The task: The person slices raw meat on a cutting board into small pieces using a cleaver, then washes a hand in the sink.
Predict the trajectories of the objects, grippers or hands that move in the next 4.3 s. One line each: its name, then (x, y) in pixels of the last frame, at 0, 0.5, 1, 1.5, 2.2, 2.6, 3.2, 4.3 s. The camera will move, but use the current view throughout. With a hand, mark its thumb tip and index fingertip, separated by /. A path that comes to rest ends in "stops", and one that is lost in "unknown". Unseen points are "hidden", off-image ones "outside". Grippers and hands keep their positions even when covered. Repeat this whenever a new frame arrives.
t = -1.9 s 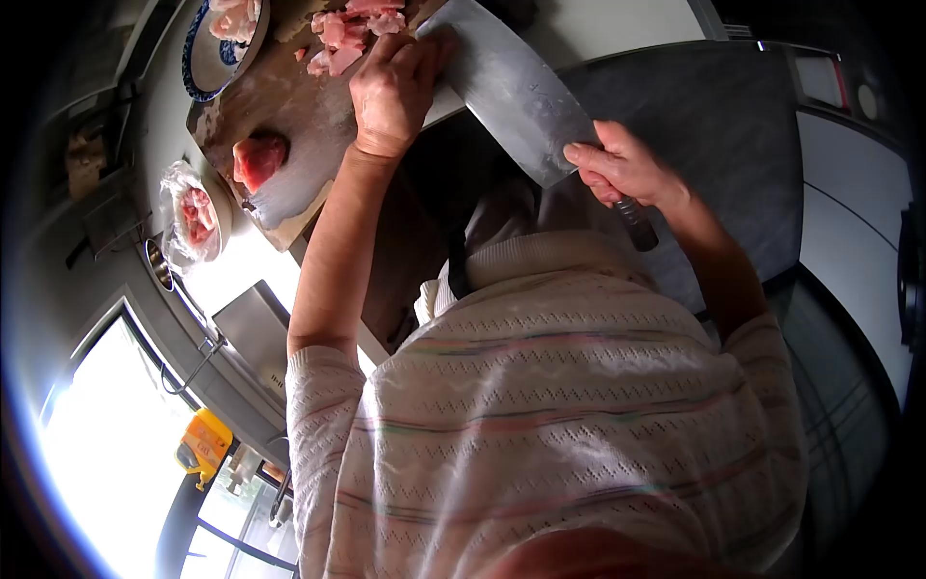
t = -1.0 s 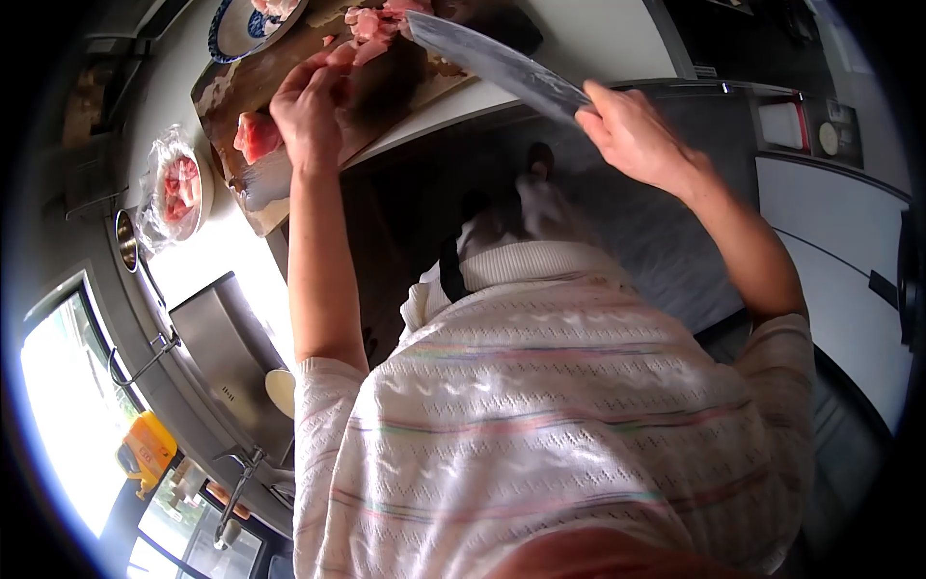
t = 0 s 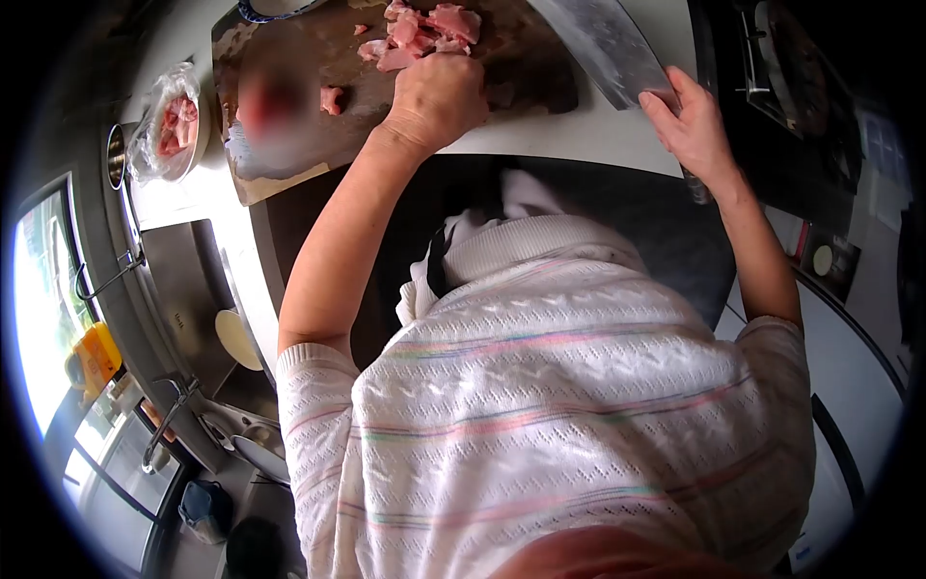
steel cleaver: (608, 43) (585, 19) (467, 46) (464, 58) (376, 88) (362, 91) (400, 30) (362, 73)
large chunk of raw red meat: (266, 101) (266, 101) (266, 101) (266, 101) (266, 101) (266, 101) (247, 104) (293, 114)
small scrap of raw meat: (333, 100) (333, 100) (312, 119) (340, 88) (344, 106) (347, 103) hidden hidden
left hand: (472, 93)/(466, 88) (348, 36)/(348, 22) (305, 91)/(324, 94) (364, 91)/(358, 47) (346, 102)/(339, 100) (349, 100)/(344, 101) (278, 94)/(274, 88) (265, 124)/(256, 113)
right hand: (642, 97)/(651, 94) (627, 69)/(637, 75) (544, 103)/(555, 101) (529, 122)/(546, 126) (471, 115)/(477, 104) (461, 109)/(468, 99) (473, 82)/(492, 74) (436, 112)/(447, 94)

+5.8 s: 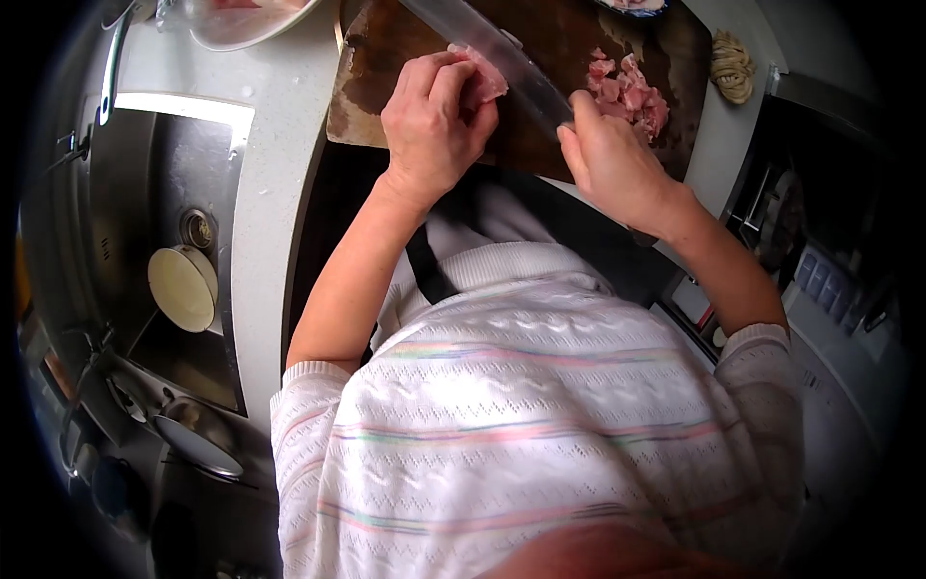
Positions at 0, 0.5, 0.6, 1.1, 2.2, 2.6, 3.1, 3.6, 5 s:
steel cleaver: (492, 52) (537, 82) (587, 87) (605, 98) (612, 104) (617, 105) (600, 108) (605, 107) (615, 110)
large chunk of raw red meat: (475, 78) (412, 60) (420, 77) (423, 64) (425, 73) stops
pink meat piece with white fat: hidden (488, 58) (488, 58) (488, 58) (555, 105) (560, 110) (556, 108) (557, 108) (574, 123)
left hand: (479, 88)/(472, 59) (394, 58)/(402, 44) (398, 84)/(400, 63) (399, 71)/(393, 62) (533, 114)/(559, 89) (572, 127)/(572, 98) (567, 122)/(557, 98) (568, 121)/(562, 102) (581, 140)/(579, 109)
right hand: (561, 128)/(579, 123) (609, 173)/(623, 167) (630, 178)/(644, 177) (643, 179)/(654, 180) (647, 163)/(656, 166) (665, 167)/(671, 161) (668, 183)/(677, 178) (665, 174)/(672, 164) (665, 174)/(675, 171)

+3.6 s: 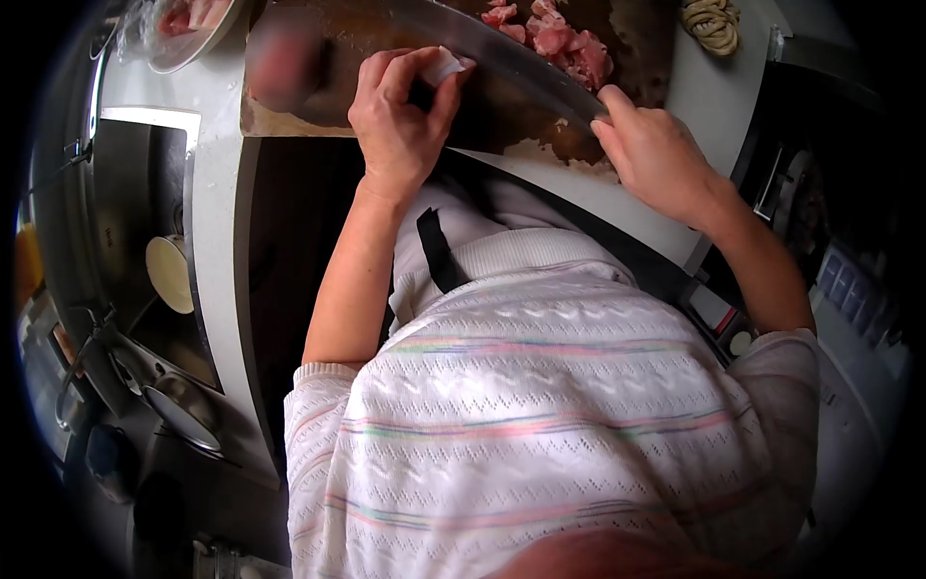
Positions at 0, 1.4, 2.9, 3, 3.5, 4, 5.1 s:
steel cleaver: (499, 54) (516, 56) (529, 67) (529, 66) (530, 65) (526, 65) (491, 55)
pink meat piece with white fat: (446, 67) (451, 76) (449, 83) (451, 86) (457, 90) (466, 68) (460, 70)
left hand: (454, 77)/(437, 57) (448, 91)/(442, 57) (406, 79)/(441, 47) (405, 82)/(443, 49) (423, 87)/(445, 54) (476, 82)/(455, 65) (464, 82)/(445, 67)
right hand: (594, 125)/(605, 113) (598, 126)/(615, 123) (608, 135)/(624, 136) (606, 134)/(623, 135) (606, 138)/(624, 138) (595, 130)/(603, 119) (583, 124)/(602, 120)

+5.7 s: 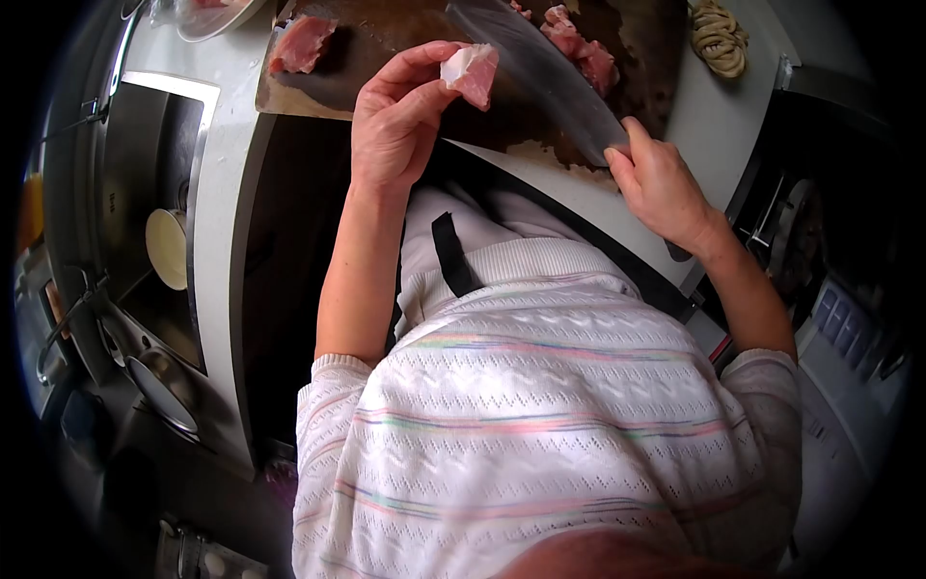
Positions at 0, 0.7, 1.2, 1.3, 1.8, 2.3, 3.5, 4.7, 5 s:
steel cleaver: (541, 75) (543, 77) (544, 77) (544, 78) (549, 80) (549, 79) (546, 73) (525, 56) (557, 90)
pink meat piece with white fat: (470, 72) (470, 77) (471, 70) (475, 73) (480, 90) (459, 82) (489, 66) stops
left hand: (447, 81)/(450, 45) (437, 81)/(468, 39) (433, 72)/(456, 38) (442, 70)/(460, 48) (456, 80)/(456, 66) (469, 81)/(456, 59) (499, 72)/(492, 64) (488, 71)/(491, 59) (491, 73)/(494, 59)
right hand: (609, 151)/(626, 149) (609, 150)/(625, 150) (610, 150)/(621, 141) (610, 151)/(620, 139) (609, 152)/(620, 138) (609, 151)/(621, 142) (605, 138)/(613, 125) (600, 127)/(620, 128) (632, 166)/(652, 169)

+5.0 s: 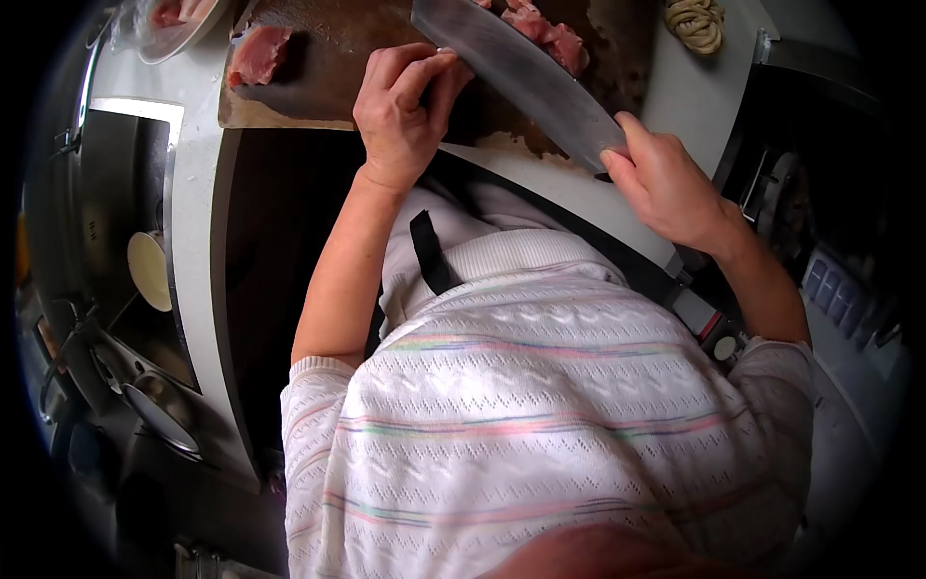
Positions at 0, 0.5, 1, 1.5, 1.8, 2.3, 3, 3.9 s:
steel cleaver: (521, 78) (496, 65) (503, 57) (506, 56) (508, 59) (510, 60) (492, 75) (495, 54)
pink meat piece with white fat: (447, 58) (446, 61) (427, 61) (436, 65) (451, 96) (440, 78) stops
left hand: (451, 66)/(452, 51) (453, 70)/(444, 57) (414, 83)/(401, 34) (406, 89)/(416, 40) (436, 88)/(459, 73) (444, 80)/(443, 70) (442, 79)/(436, 70) (447, 88)/(438, 71)
right hand: (605, 152)/(627, 153) (585, 134)/(603, 131) (579, 130)/(597, 129) (580, 131)/(591, 112) (579, 129)/(596, 128) (580, 130)/(596, 127) (581, 156)/(597, 145) (562, 120)/(581, 116)

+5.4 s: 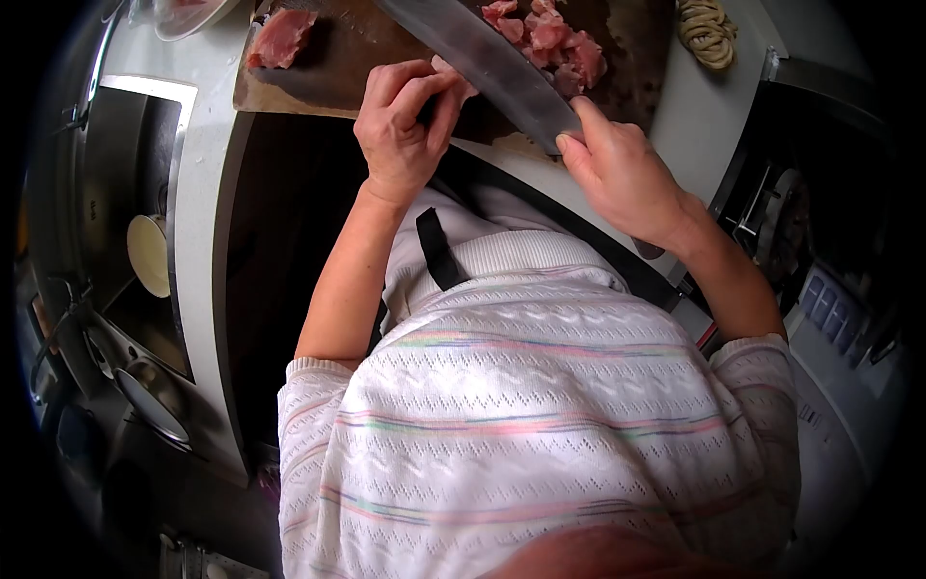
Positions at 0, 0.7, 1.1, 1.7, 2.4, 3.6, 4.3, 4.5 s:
steel cleaver: (485, 65) (483, 68) (484, 72) (470, 67) (505, 90) (471, 62) (428, 56) (469, 71)
right hand: (565, 142)/(578, 134) (565, 139)/(580, 131) (569, 147)/(587, 144) (564, 139)/(576, 128) (599, 174)/(611, 164) (564, 140)/(579, 132) (534, 128)/(545, 114) (561, 140)/(574, 128)

